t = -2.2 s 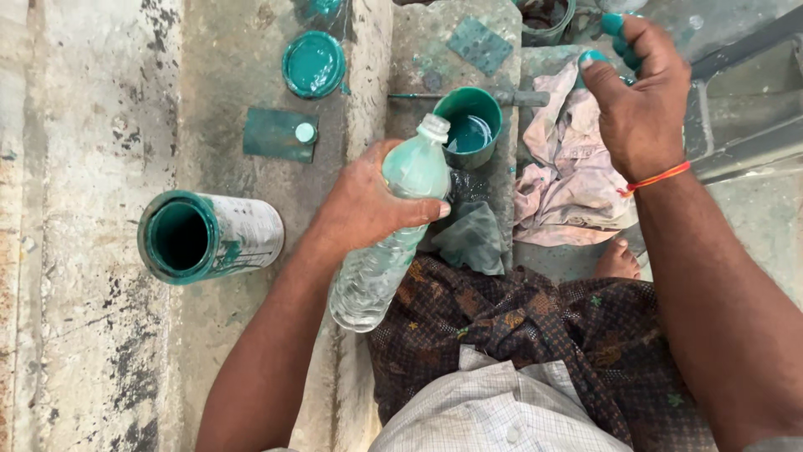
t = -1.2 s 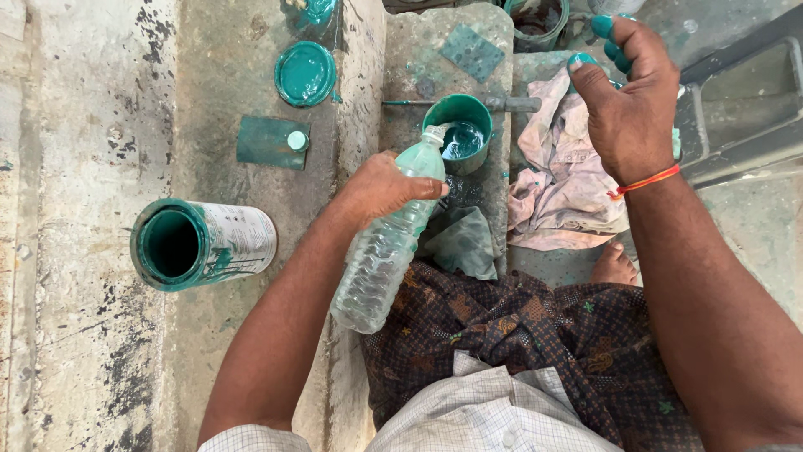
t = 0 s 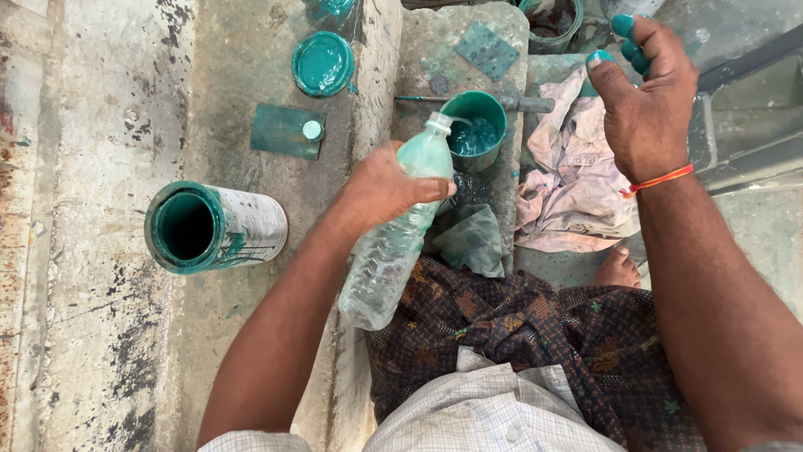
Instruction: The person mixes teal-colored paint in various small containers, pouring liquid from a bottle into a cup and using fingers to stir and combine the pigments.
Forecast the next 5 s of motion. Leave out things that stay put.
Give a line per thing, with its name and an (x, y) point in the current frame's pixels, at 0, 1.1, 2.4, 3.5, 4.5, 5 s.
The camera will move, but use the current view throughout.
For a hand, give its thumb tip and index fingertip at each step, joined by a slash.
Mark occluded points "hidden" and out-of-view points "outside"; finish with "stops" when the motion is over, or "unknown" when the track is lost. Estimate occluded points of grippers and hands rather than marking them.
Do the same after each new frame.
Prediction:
clear plastic bottle: (397, 223) (180, 51) (159, 33) stops
small pale green bottle cap: (312, 129) (312, 129) hidden outside hidden hidden
left hand: (449, 190)/(412, 158) outside/(108, 26) (315, 139)/(316, 124) outside unknown
right hand: (597, 67)/(618, 30) (598, 77)/(618, 50) (565, 87)/(588, 54) (548, 88)/(570, 55) (541, 85)/(562, 48) (528, 124)/(542, 80)

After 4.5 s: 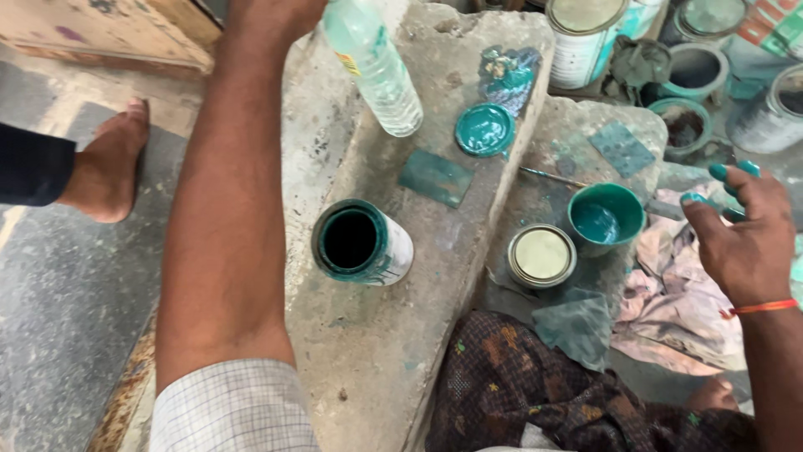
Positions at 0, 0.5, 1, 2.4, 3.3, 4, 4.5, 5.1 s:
green plastic mug: (605, 217) (605, 217) (615, 221) (645, 223) (642, 205) (627, 225) (652, 218) (631, 200)
right hand: (690, 205)/(720, 181) (655, 232)/(680, 199) (622, 258)/(629, 248) (631, 266)/(644, 258) (629, 249)/(643, 245) (622, 267)/(634, 258) (642, 265)/(657, 254) (630, 248)/(642, 239)

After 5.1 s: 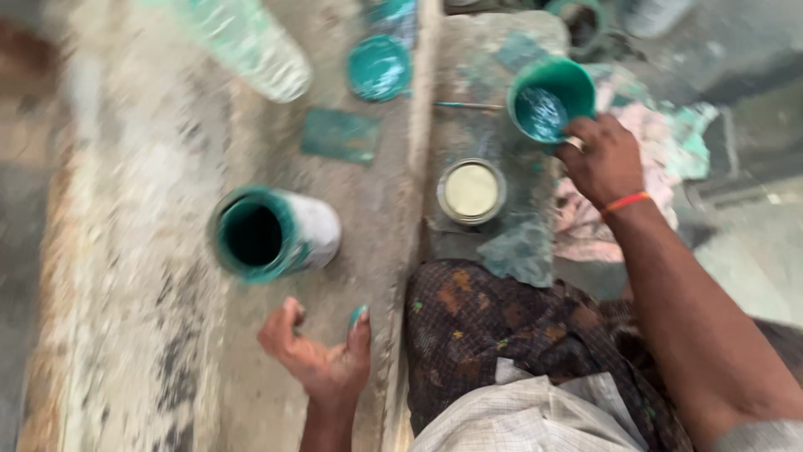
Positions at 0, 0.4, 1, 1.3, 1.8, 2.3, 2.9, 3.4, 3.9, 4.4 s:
green plastic mug: (551, 100) (540, 125) (522, 143) stops
open teal paint can: (275, 234) (295, 222) (374, 161) (425, 106) (448, 73) (461, 64) (472, 69) (482, 63) (480, 62) (464, 51)
left hand: (367, 310)/(294, 297) (343, 258)/(220, 251) (402, 215)/(312, 145) (448, 157)/(440, 64) (468, 91)/(502, 50) (472, 92)/(527, 51) (483, 89)/(547, 57) (491, 78)/(557, 53) (486, 81)/(552, 45) (471, 111)/(547, 28)
right hand: (560, 152)/(570, 140) (548, 161)/(558, 147) (581, 253)/(587, 194) (584, 244)/(588, 192) (599, 219)/(613, 170) (597, 213)/(615, 166) (593, 209)/(614, 164) (591, 205)/(612, 160) (593, 206)/(615, 162) (598, 206)/(620, 167)

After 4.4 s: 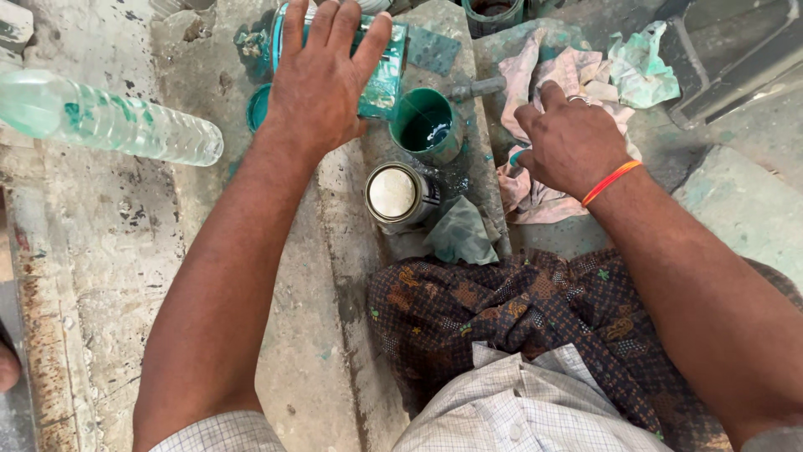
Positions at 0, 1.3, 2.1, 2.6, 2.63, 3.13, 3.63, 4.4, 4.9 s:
open teal paint can: (341, 60) (362, 56) (361, 56) (359, 57) (358, 57) (358, 57) (359, 57) (359, 58) hidden
left hand: (360, 115)/(382, 19) (359, 73)/(409, 26) (361, 69)/(414, 13) (363, 67)/(412, 11) (364, 67)/(412, 12) (367, 66)/(412, 11) (356, 71)/(417, 11) (356, 69)/(414, 10) unknown

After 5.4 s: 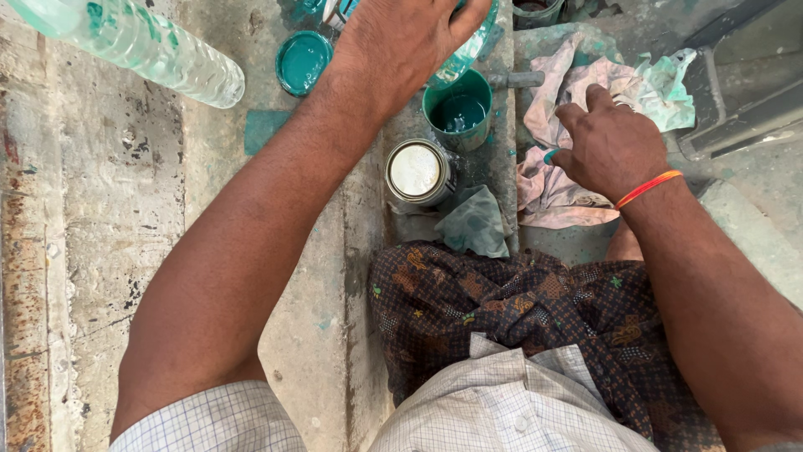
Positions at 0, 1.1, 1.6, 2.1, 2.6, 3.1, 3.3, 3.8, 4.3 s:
open teal paint can: hidden (412, 20) (419, 32) (415, 55) (415, 66) (423, 71) (425, 69) stops
right hand: (552, 162)/(569, 113) (548, 161)/(564, 112) (548, 162)/(562, 113) (549, 162)/(562, 113) (551, 165)/(565, 117) (548, 165)/(565, 118) (548, 167)/(564, 121) (550, 166)/(565, 125) (507, 122)/(510, 115)

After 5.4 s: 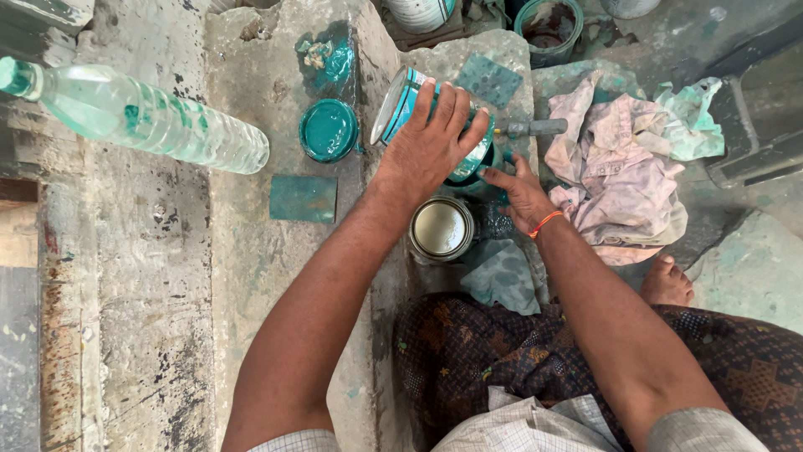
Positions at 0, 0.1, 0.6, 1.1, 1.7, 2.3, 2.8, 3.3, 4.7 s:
green plastic mug: (474, 171) (475, 174) (528, 188) (535, 200) (533, 210) (533, 208) (531, 197) (582, 177) (510, 124)
open teal paint can: (434, 123) (433, 125) (444, 98) (456, 74) (450, 75) (447, 77) (384, 70) (446, 147) (485, 170)
left hand: (448, 146)/(483, 106) (449, 145)/(484, 104) (459, 119)/(519, 81) (467, 101)/(542, 67) (457, 102)/(536, 74) (456, 104)/(528, 70) (391, 153)/(451, 29) (460, 204)/(406, 103) (512, 214)/(435, 139)
right hand: (485, 174)/(511, 154) (487, 174)/(508, 155) (519, 172)/(546, 143) (514, 162)/(528, 136) (523, 161)/(533, 136) (529, 162)/(538, 135) (538, 161)/(541, 134) (599, 145)/(625, 86) (605, 141)/(677, 65)

